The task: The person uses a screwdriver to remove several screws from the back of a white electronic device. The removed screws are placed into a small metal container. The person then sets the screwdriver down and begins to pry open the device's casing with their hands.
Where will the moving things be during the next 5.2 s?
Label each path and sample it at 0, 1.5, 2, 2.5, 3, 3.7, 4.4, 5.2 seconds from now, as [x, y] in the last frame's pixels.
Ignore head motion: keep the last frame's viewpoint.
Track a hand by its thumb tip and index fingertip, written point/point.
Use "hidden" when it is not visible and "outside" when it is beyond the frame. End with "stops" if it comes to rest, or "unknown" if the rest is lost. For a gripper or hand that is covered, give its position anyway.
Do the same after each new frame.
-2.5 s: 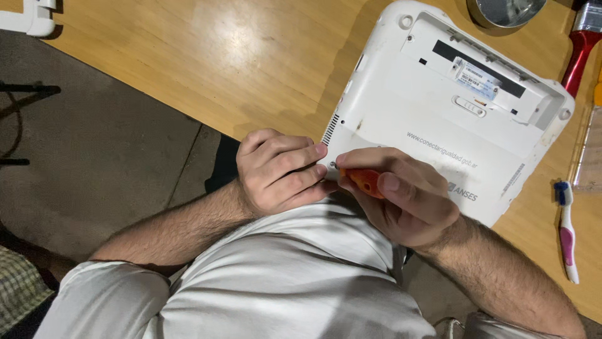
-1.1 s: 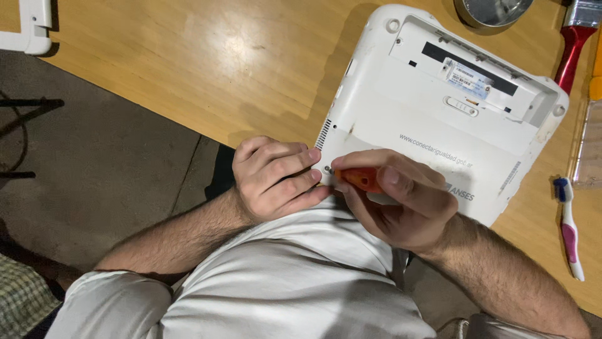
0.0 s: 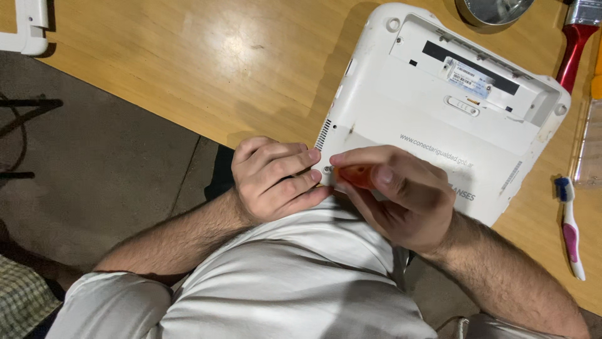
red and orange screwdriver: [356, 175] [347, 179] [353, 178] [339, 177] [352, 181] [347, 179] [352, 176] [363, 174]
white netbook body: [443, 118] [445, 123] [442, 119] [443, 121] [454, 124] [452, 123] [450, 125] [439, 123]
left hand: [330, 186]/[317, 175] [342, 185]/[345, 169] [337, 179]/[347, 167] [342, 185]/[349, 165] [344, 182]/[352, 165] [341, 201]/[351, 163] [344, 198]/[351, 165] [331, 187]/[329, 150]
right hand: [340, 183]/[358, 165] [344, 192]/[359, 183] [354, 203]/[366, 175] [345, 198]/[348, 182] [346, 206]/[366, 189] [333, 206]/[358, 180] [336, 198]/[368, 177] [340, 184]/[343, 161]

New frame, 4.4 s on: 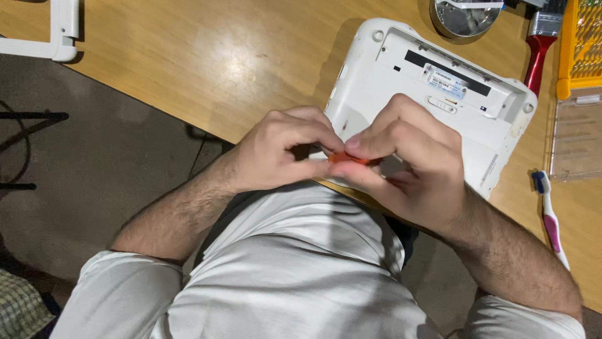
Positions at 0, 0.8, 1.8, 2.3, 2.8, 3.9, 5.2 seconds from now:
red and orange screwdriver: [346, 158] [356, 158] [341, 167] [325, 160] hidden [307, 166] [319, 177]
white netbook body: [429, 113] [419, 110] [423, 114] [436, 117] [444, 126] [457, 124] [450, 128]
left hand: [340, 181]/[346, 152] [328, 170]/[326, 138] [342, 178]/[334, 151] [334, 172]/[345, 147] [337, 170]/[333, 154] [327, 169]/[317, 161] [329, 176]/[316, 157]
right hand: [333, 174]/[359, 153] [336, 168]/[338, 146] [319, 181]/[332, 155] [337, 173]/[335, 156] [328, 173]/[322, 167] [325, 183]/[312, 166] [349, 180]/[351, 167]

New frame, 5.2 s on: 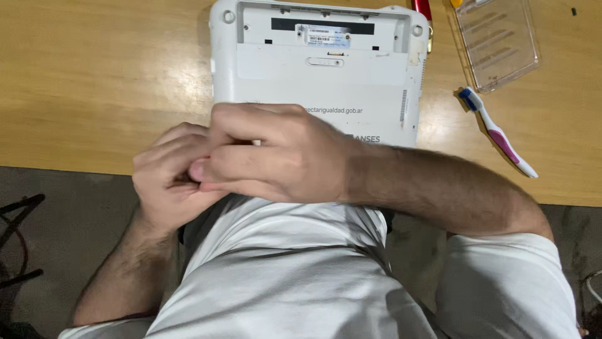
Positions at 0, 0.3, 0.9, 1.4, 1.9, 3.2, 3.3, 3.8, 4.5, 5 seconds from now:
red and orange screwdriver: [202, 186] [208, 169] hidden hidden hidden hidden hidden [184, 93] [159, 40] [142, 5]
left hand: [233, 177]/[220, 162] [233, 178]/[221, 161] [228, 165]/[229, 155] [236, 179]/[231, 156] [234, 165]/[226, 166] [235, 159]/[233, 156] [234, 162]/[230, 161] [181, 114]/[183, 92] outside outside
right hand: [200, 184]/[202, 169] [207, 196]/[212, 181] [206, 182]/[205, 169] [200, 195]/[224, 167] [203, 190]/[201, 180] [202, 191]/[208, 178] [201, 190]/[206, 176] [283, 169]/[279, 111] [347, 66]/[349, 54] [362, 18]/outside

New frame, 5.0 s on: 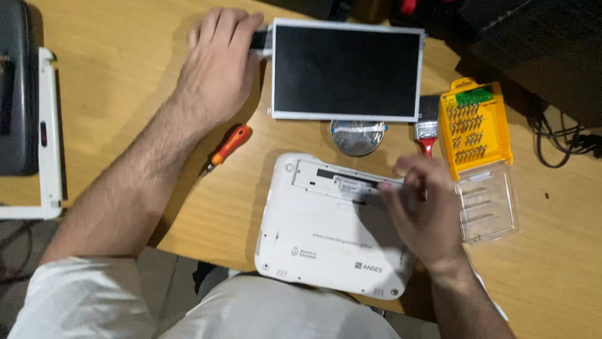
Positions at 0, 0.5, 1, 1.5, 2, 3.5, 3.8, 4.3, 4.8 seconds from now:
long white battery pack: [261, 41] [255, 45] [177, 62] [287, 180] [345, 204] [350, 183] [349, 178] [350, 180] [346, 177]
black LCD screen panel: [346, 72] [342, 75] [337, 83] [350, 108] stops
left hand: [249, 58]/[259, 20] [258, 65]/[253, 24] [143, 82]/[141, 54] [225, 181]/[252, 169] [297, 218]/[298, 176] [295, 184]/[286, 182] [300, 185]/[284, 163] [310, 191]/[310, 157] [328, 209]/[338, 200]
right hand: [381, 186]/[401, 167] [404, 84]/[433, 46] [399, 87]/[420, 62] [351, 207]/[366, 136] [389, 233]/[404, 196] [404, 211]/[418, 197] [398, 210]/[411, 185] [389, 213]/[392, 182] [372, 210]/[378, 203]

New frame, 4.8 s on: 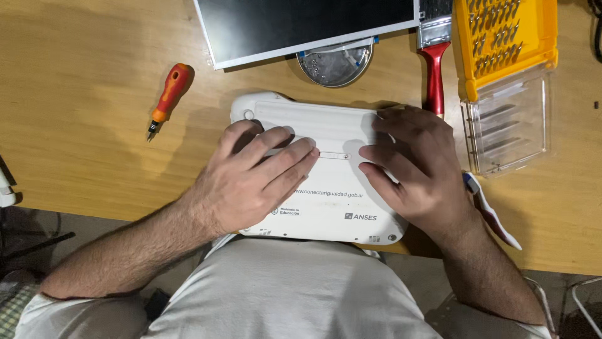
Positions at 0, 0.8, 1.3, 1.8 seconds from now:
left hand: [304, 167]/[315, 154] [307, 175]/[308, 157] [307, 171]/[323, 157] [260, 202]/[225, 142]
right hand: [361, 160]/[368, 151] [349, 183]/[348, 157] [348, 181]/[350, 160] [393, 211]/[449, 156]

